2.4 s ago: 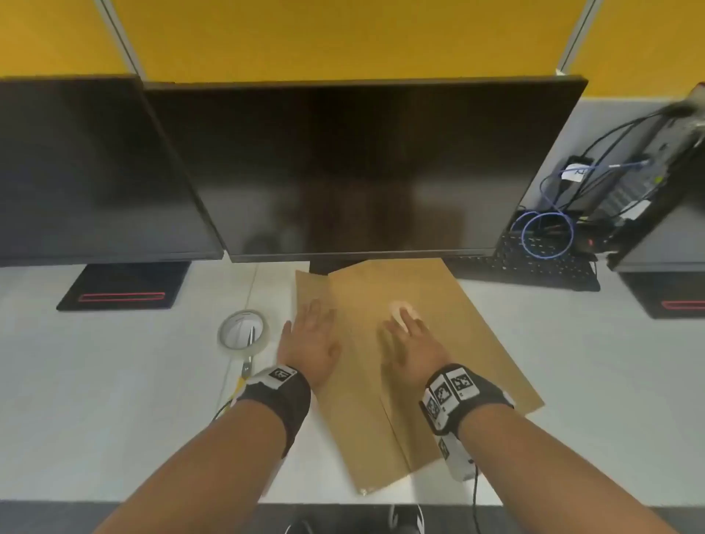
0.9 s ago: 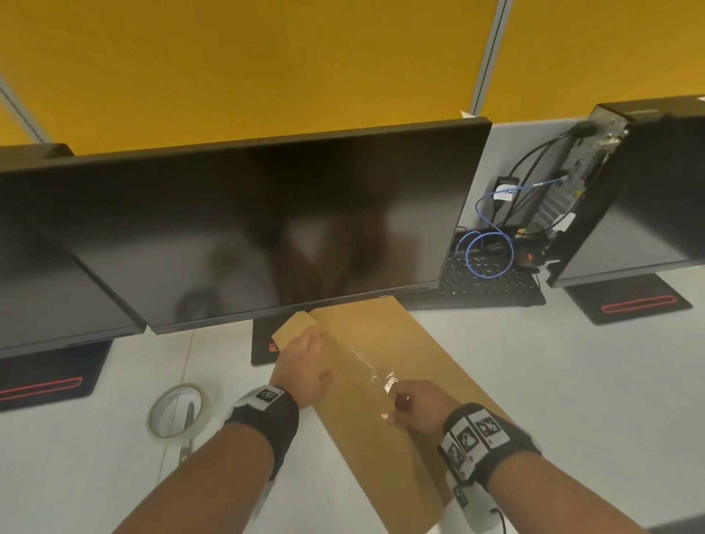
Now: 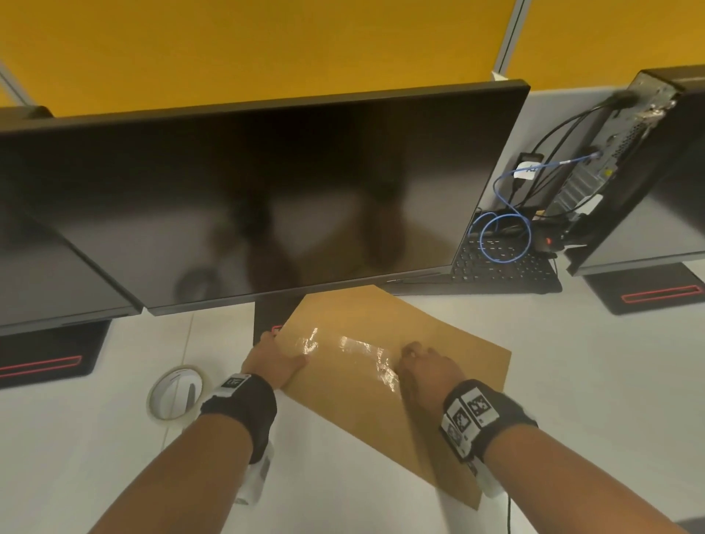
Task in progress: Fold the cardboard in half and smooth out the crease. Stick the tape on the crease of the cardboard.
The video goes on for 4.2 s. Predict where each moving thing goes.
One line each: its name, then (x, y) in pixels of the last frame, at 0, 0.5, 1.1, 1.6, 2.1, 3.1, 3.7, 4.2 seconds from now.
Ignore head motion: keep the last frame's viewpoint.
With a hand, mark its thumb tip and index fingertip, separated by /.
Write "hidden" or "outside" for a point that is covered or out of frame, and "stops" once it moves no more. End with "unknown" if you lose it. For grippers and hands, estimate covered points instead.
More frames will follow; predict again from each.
brown cardboard sheet: (391, 380) (376, 400) (344, 416) (339, 411) stops
roll of clear tape: (177, 393) (177, 393) (177, 393) (177, 393) (177, 393) (285, 375) (346, 381) (344, 381)
left hand: (308, 356)/(275, 343) (291, 412)/(260, 404) (332, 448)/(329, 392) (329, 443)/(322, 389) (256, 402)/(259, 362) (296, 384)/(285, 348) (355, 393)/(334, 408) (381, 365)/(347, 385)
right hand: (412, 381)/(399, 367) (392, 422)/(379, 374) (375, 425)/(341, 388) (347, 430)/(341, 384) (336, 419)/(333, 383) (297, 379)/(292, 348) (385, 381)/(373, 384) (428, 393)/(426, 394)

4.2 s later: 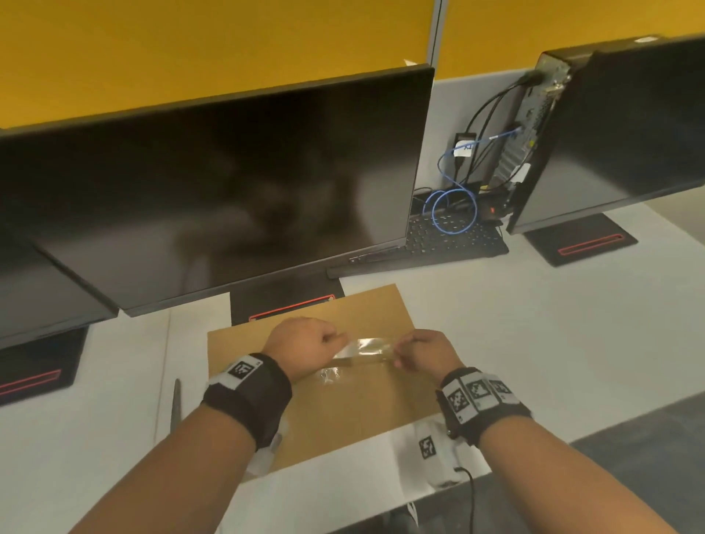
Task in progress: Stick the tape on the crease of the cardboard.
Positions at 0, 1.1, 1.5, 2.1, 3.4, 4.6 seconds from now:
roll of clear tape: (319, 350) (338, 361) hidden hidden (284, 358) (289, 357)
left hand: (350, 329)/(321, 352) (362, 358)/(341, 364) (360, 351)/(333, 359) (346, 347)/(317, 358) (314, 360)/(299, 376) (319, 365)/(318, 380)
right hand: (395, 350)/(393, 351) (427, 369)/(423, 374) (430, 369)/(425, 372) (432, 370)/(430, 375) (434, 366)/(435, 372) (436, 363)/(431, 363)

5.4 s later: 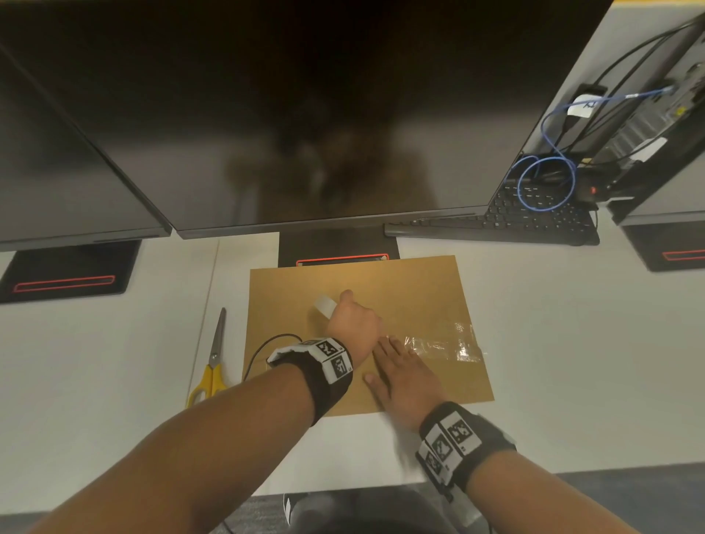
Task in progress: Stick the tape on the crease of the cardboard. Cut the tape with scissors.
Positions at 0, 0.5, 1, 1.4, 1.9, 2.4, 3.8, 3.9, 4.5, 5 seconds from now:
roll of clear tape: (332, 312) (333, 310) (331, 312) (328, 309) (328, 312) hidden (298, 331) (304, 337) stops
yellow-handled scissors: (214, 363) (214, 363) (214, 363) (214, 363) (214, 363) (214, 363) (214, 363) (214, 363) (214, 359) (305, 290)
left hand: (366, 326)/(361, 339) (365, 326)/(361, 339) (361, 330)/(359, 340) (360, 325)/(357, 338) (359, 317)/(327, 321) (335, 309)/(313, 313) (285, 319)/(283, 314) (243, 316)/(239, 304) (220, 332)/(213, 335) (314, 261)/(315, 270)
right hand: (367, 371)/(372, 336) (416, 358)/(414, 335) (445, 363)/(456, 336) (410, 380)/(392, 339) (374, 366)/(364, 331) (366, 362)/(359, 327) (358, 345)/(347, 329) (357, 344)/(347, 328) (360, 345)/(347, 325) (353, 319)/(351, 312)

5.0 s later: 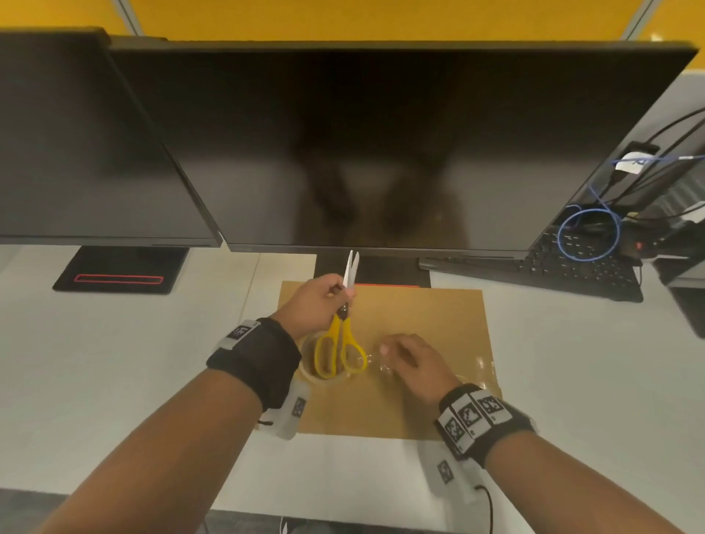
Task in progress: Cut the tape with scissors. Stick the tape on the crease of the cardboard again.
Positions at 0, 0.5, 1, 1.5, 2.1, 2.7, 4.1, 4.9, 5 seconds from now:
roll of clear tape: (324, 359) (324, 359) (324, 359) (325, 344) (323, 332) (324, 331) (312, 336) (335, 327) (336, 328)
yellow-handled scissors: (343, 315) (389, 316) (404, 327) (423, 365) (423, 370) (409, 359) (433, 331) stops
left hand: (351, 287)/(351, 296) (383, 288)/(390, 291) (391, 302)/(394, 312) (352, 365)/(358, 351) (362, 337)/(361, 343) (364, 339)/(363, 343) (366, 348)/(349, 325) (356, 332)/(360, 325) (356, 333)/(359, 323)
right hand: (382, 348)/(379, 341) (400, 335)/(382, 344) (404, 362)/(390, 340) (444, 385)/(417, 361) (439, 374)/(410, 357) (430, 365)/(398, 349) (403, 378)/(373, 360) (356, 318)/(362, 320) (356, 317)/(361, 320)

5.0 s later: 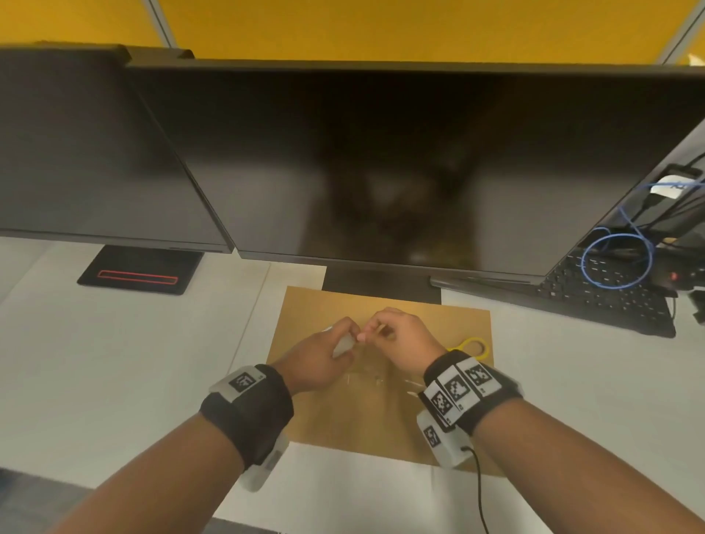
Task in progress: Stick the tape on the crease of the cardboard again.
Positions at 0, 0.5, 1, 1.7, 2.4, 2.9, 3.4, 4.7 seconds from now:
roll of clear tape: (339, 341) (316, 354) (294, 361) (252, 362) (238, 369) (228, 374) hidden (228, 374)
left hand: (357, 349)/(362, 339) (337, 346)/(318, 349) (303, 347)/(283, 365) (277, 350)/(251, 364) (271, 366)/(258, 370) (270, 365)/(268, 369) (270, 362)/(271, 364) (274, 367)/(272, 368)
right hand: (359, 333)/(364, 337) (363, 343)/(369, 352) (374, 355)/(379, 363) (383, 357)/(389, 364) (381, 363)/(381, 365) (380, 364)/(386, 357) (309, 411)/(302, 382) (370, 399)/(363, 365)

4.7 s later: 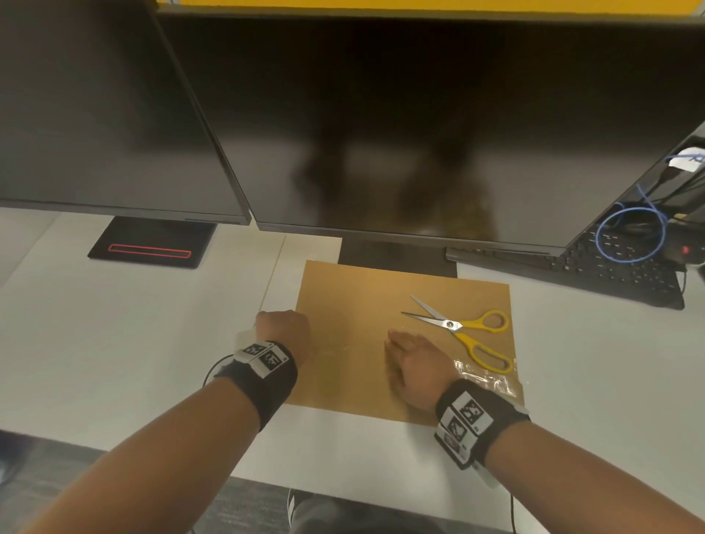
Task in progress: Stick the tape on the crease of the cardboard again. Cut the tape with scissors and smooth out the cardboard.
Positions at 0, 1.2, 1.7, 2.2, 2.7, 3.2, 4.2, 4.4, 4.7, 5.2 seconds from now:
roll of clear tape: (251, 344) hidden hidden hidden (254, 340) (254, 340) (268, 333) stops
yellow-handled scissors: (455, 326) (455, 326) (455, 326) (455, 326) (455, 326) (454, 328) (371, 357) (341, 360) (321, 356) (318, 355)
left hand: (296, 337)/(293, 339) (271, 338)/(258, 338) (273, 336)/(259, 340) (267, 336)/(263, 339) (350, 359)/(365, 325) (365, 370)/(375, 332) (290, 341)/(280, 315) (284, 343)/(281, 329) (283, 341)/(286, 325) (284, 336)/(288, 322)
right hand: (390, 367)/(382, 336) (297, 370)/(294, 339) (289, 374)/(283, 342) (336, 364)/(323, 341) (395, 359)/(378, 340) (477, 345)/(470, 319) (377, 376)/(372, 347) (361, 374)/(343, 346) (341, 362)/(321, 341) (346, 356)/(320, 344)

